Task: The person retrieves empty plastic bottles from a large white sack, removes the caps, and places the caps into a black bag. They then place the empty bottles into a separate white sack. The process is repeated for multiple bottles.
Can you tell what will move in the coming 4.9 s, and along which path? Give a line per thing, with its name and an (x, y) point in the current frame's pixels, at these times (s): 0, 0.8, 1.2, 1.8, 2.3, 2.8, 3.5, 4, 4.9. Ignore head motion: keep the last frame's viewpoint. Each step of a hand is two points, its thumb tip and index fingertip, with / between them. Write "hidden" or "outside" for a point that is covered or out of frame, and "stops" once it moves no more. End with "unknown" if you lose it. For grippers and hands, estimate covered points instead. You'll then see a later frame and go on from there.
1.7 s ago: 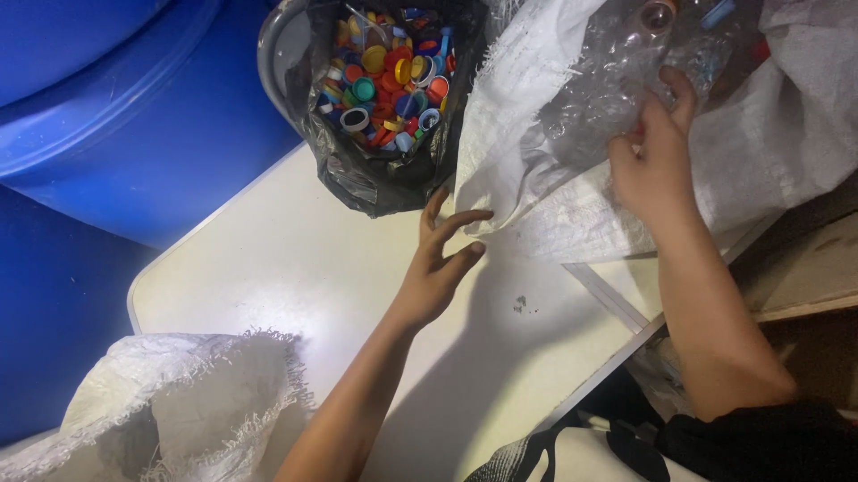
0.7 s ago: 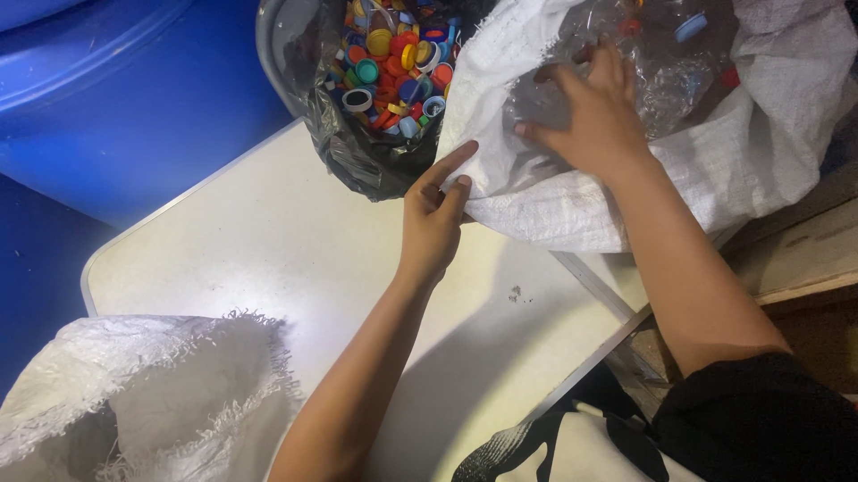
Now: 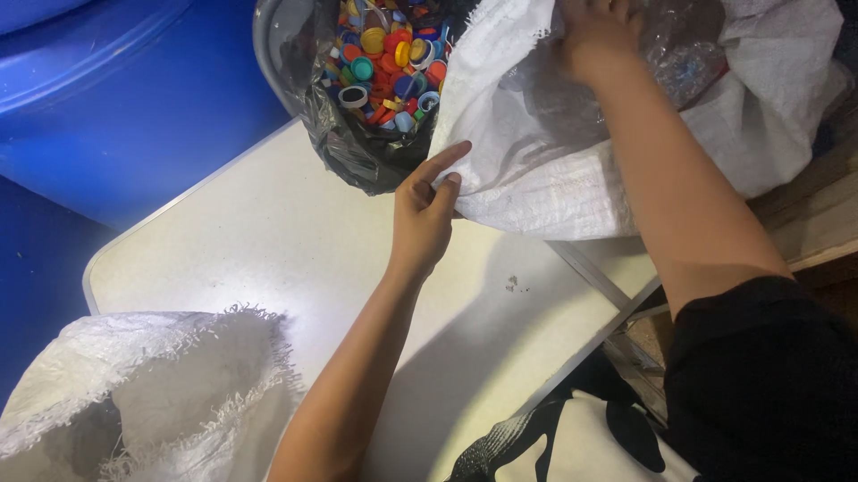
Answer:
white woven sack of capped bottles: (630, 114) (623, 110) (618, 108) (610, 123) (557, 145) (433, 147) stops
white woven sack with frayed opening: (154, 402) (154, 402) (154, 402) (154, 402) (154, 402) outside outside outside outside
left hand: (457, 178)/(471, 149) (459, 185)/(473, 158) (447, 185)/(460, 165) (447, 202)/(438, 160) (403, 263)/(401, 232) (224, 452)/(201, 432) (134, 470)/(132, 465) (123, 418)/(99, 449) outside
right hand: (553, 54)/outside (534, 51)/(540, 8) (543, 110)/(545, 91) (519, 239)/(515, 178) (521, 242)/(510, 200) (402, 313)/(384, 296) (261, 417)/(236, 409) (271, 410)/(242, 403) (243, 366)/(241, 367)

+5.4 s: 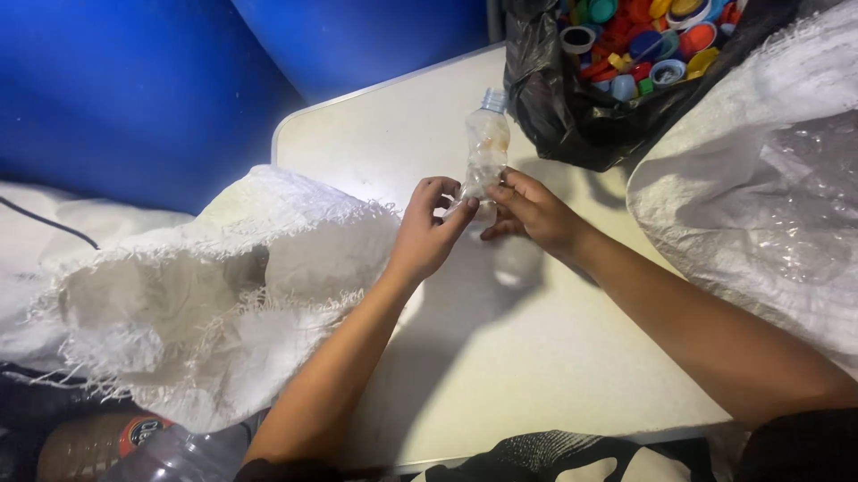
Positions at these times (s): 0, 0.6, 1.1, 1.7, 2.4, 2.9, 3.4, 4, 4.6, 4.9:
crumpled stained bottle with bluish neck: (484, 158) (474, 189) (468, 174) (465, 175) (490, 191) (491, 200) (491, 201) (499, 204) (472, 167) (473, 164)
light blue bottle cap: (623, 87) (623, 87) (623, 87) (630, 89) (533, 128) (523, 149) (526, 153) (535, 162) (466, 103) (455, 109)
left hand: (472, 200)/(458, 196) (448, 193)/(455, 190) (468, 204)/(462, 180) (463, 202)/(457, 178) (480, 232)/(477, 195) (479, 238)/(480, 205) (480, 238)/(484, 201) (490, 245)/(494, 204) (478, 221)/(467, 173) (475, 205)/(470, 169)
right hand: (493, 185)/(473, 185) (497, 204)/(479, 194) (491, 197)/(490, 190) (630, 109)/(625, 80) (542, 134)/(538, 113) (530, 158)/(513, 132) (530, 155)/(547, 135) (522, 165)/(547, 158) (512, 206)/(494, 191) (502, 217)/(476, 193)

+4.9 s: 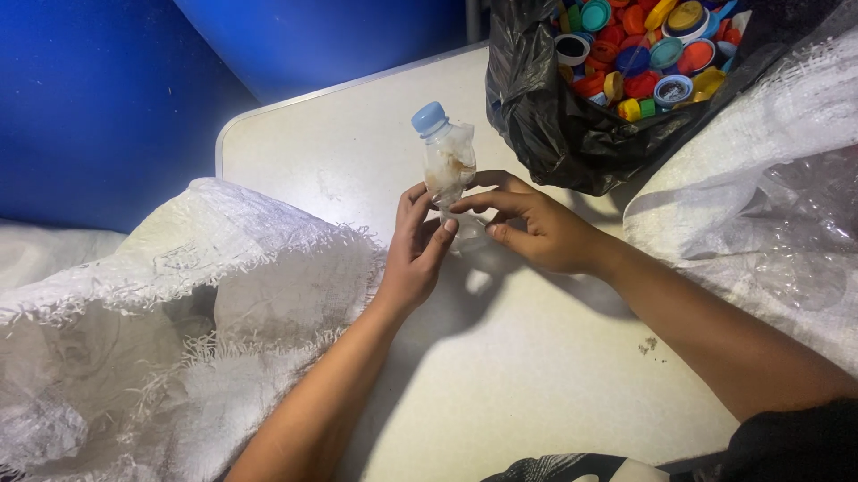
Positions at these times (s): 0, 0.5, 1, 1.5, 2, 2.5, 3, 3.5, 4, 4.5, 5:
white woven sack of capped bottles: (771, 194) (771, 194) (771, 194) (771, 194) (771, 194) outside outside outside outside (739, 194) (739, 194)
white woven sack with frayed opening: (174, 321) (174, 321) (174, 321) (174, 321) (174, 321) (174, 321) (174, 321) (174, 321) (174, 321) (174, 321) (132, 357)
crumpled stained bottle with bluish neck: (452, 181) (475, 181) (481, 179) outside outside outside outside outside hidden hidden hidden
light blue bottle cap: (429, 118) (478, 112) (478, 107) outside outside outside outside outside hidden hidden hidden
left hand: (454, 225)/(445, 183) (460, 226)/(456, 190) (495, 266)/(461, 189) (519, 254)/(524, 217) (732, 230)/(769, 176) (755, 142)/(805, 82) (736, 138)/(780, 79) (732, 152)/(772, 95) (700, 167)/(751, 110) (507, 282)/(529, 246) (318, 353)/(274, 312)
right hand: (486, 240)/(456, 213) (486, 230)/(494, 197) (493, 226)/(509, 165) outside outside (793, 152)/(831, 109) outside (812, 139)/outside (812, 119)/outside (736, 199)/(749, 152) (347, 344)/(320, 325)

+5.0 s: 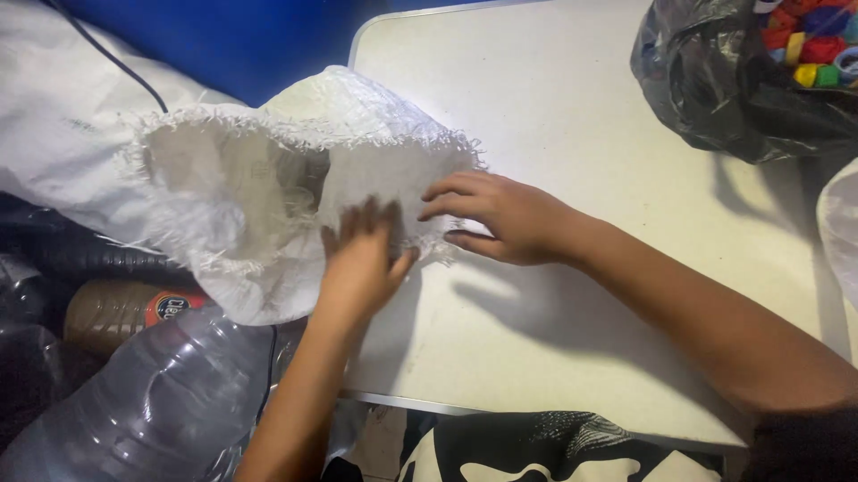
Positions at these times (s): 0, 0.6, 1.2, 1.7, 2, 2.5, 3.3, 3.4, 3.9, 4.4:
white woven sack with frayed opening: (275, 187) (274, 177) (274, 184) (272, 182) (273, 184) (305, 179) stops
clear bottle with red neck ring: hidden hidden hidden (316, 182) (411, 103) (614, 100) (589, 169) (588, 173) (583, 177) (583, 153)
left hand: (409, 249)/(384, 198) (318, 170)/(315, 166) (280, 211)/(286, 193) (276, 168)/(254, 111) (372, 134)/(350, 99) (590, 139)/(571, 130) (589, 158)/(583, 157) (588, 162)/(584, 159) (578, 157)/(582, 158) (581, 148)/(587, 139)
right hand: (452, 238)/(431, 213) (442, 212)/(430, 188) (443, 210)/(429, 186) (446, 200)/(434, 183) (477, 172)/(459, 160) (613, 143)/(595, 140) (610, 149)/(588, 155) (606, 147)/(583, 157) (599, 146)/(584, 161) (667, 101)/(669, 104)

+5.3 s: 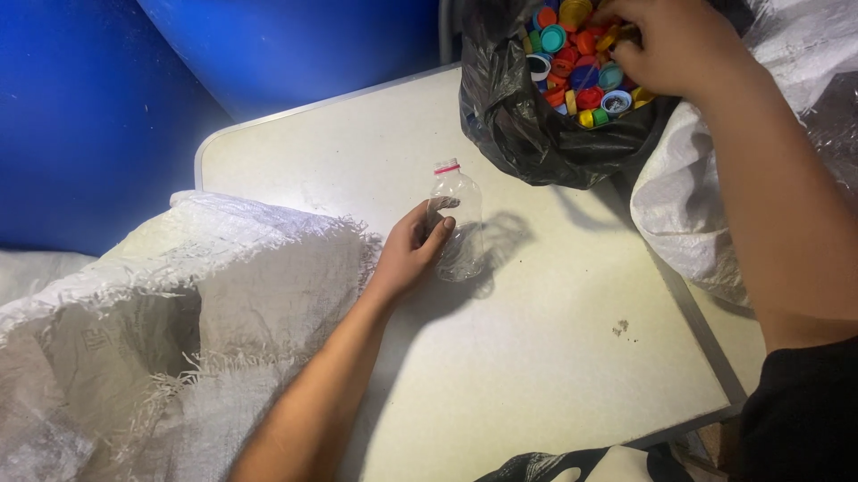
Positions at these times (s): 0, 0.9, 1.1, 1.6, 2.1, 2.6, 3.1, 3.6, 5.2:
clear bottle with red neck ring: (456, 222) (456, 230) (455, 228) (454, 225) (457, 230) (461, 243) (458, 250) (458, 255) (450, 255)
red bottle cap: hidden hidden hidden hidden (473, 168) (473, 185) (474, 190) (477, 193) hidden
left hand: (451, 221)/(456, 206) (450, 227)/(455, 209) (451, 229)/(457, 211) (450, 226)/(456, 210) (447, 235)/(463, 212) (453, 235)/(467, 226) (454, 237)/(466, 237) (455, 241)/(466, 242) (449, 243)/(459, 245)
right hand: (618, 49)/(611, 11) (608, 28)/(620, 12) (600, 37)/(604, 23) (569, 65)/(561, 28) (487, 171)/(484, 157) (492, 191)/(463, 171) (492, 198)/(463, 179) (489, 205)/(464, 185) (630, 58)/(647, 47)

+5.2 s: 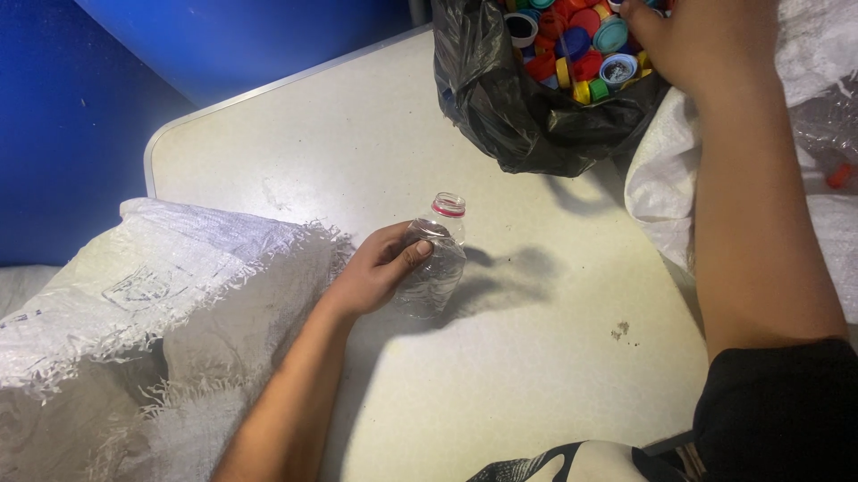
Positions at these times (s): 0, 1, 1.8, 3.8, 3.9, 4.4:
teal bottle cap: hidden hidden hidden (568, 5) (570, 5) (496, 100)
right hand: (634, 10)/outside (625, 19)/outside (613, 42)/(646, 28) (568, 31)/outside (573, 25)/outside (501, 104)/(502, 75)

